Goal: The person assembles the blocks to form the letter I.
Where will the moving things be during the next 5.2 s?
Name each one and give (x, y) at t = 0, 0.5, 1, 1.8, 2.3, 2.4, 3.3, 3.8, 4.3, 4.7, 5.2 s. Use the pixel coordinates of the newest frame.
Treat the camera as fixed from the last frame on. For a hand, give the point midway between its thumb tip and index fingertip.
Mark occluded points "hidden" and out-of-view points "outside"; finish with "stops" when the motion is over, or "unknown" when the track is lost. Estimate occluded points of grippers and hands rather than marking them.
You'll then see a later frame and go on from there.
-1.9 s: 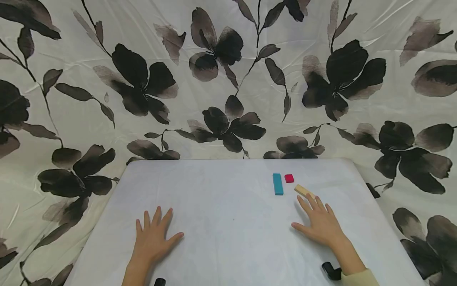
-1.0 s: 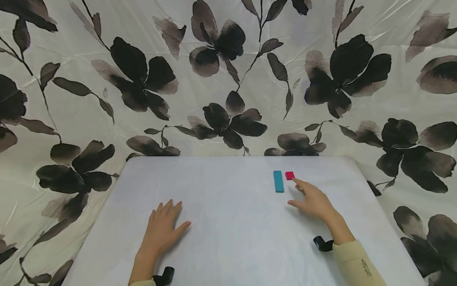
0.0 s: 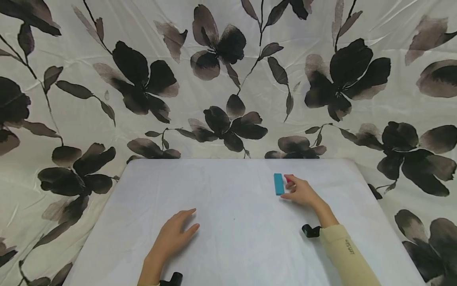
blue rectangular block: (278, 184) (278, 184) (278, 183) (275, 184) (274, 184) (273, 184) (269, 186) (264, 190) (260, 196) (255, 200) (249, 203)
left hand: (192, 216) (195, 217) (197, 218) (202, 215) (208, 213) (209, 213) (219, 210) (227, 208) (231, 206) stops
right hand: (275, 185) (273, 184) (271, 183) (268, 182) (266, 183) (266, 183) (262, 186) (257, 189) (252, 195) (248, 200) (242, 202)

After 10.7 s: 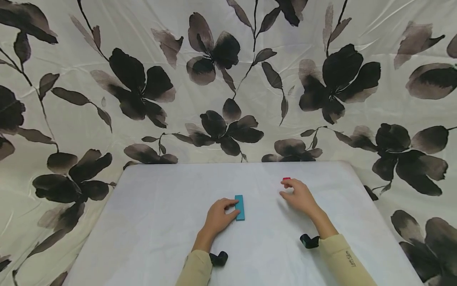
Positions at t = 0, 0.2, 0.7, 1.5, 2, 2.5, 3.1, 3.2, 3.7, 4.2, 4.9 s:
natural wood rectangular block: (303, 195) (303, 195) (303, 195) (299, 197) (293, 198) (293, 198) (283, 202) (280, 202) (270, 208) (261, 214) (251, 222)
right hand: (273, 187) (280, 188) (291, 191) (291, 196) (286, 197) (285, 198) (274, 202) (272, 203) (262, 208) (253, 213) (243, 220)

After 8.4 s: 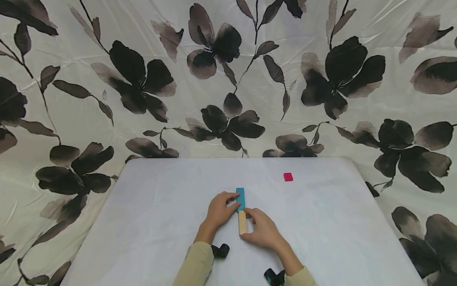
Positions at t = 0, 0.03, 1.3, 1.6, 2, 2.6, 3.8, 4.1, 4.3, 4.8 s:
left hand: (234, 197) (234, 197) (234, 197) (234, 197) (234, 198) (234, 203) (236, 207) stops
right hand: (235, 220) (235, 220) (235, 219) (235, 218) (235, 219) (235, 220) (248, 205) (261, 191) (268, 184) (277, 168)

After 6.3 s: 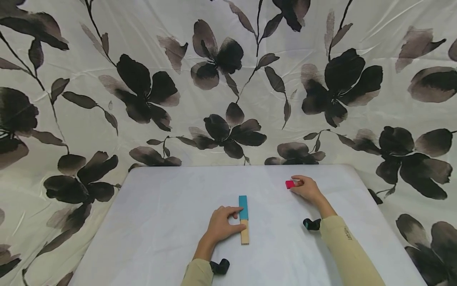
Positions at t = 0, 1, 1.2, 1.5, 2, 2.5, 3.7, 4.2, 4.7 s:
small red cube block: (290, 184) (289, 184) (289, 183) (286, 183) (279, 183) (273, 183) (258, 182) (252, 183) (248, 185)
right hand: (283, 182) (283, 184) (283, 184) (281, 183) (273, 183) (267, 183) (252, 183) (247, 183) (243, 185)

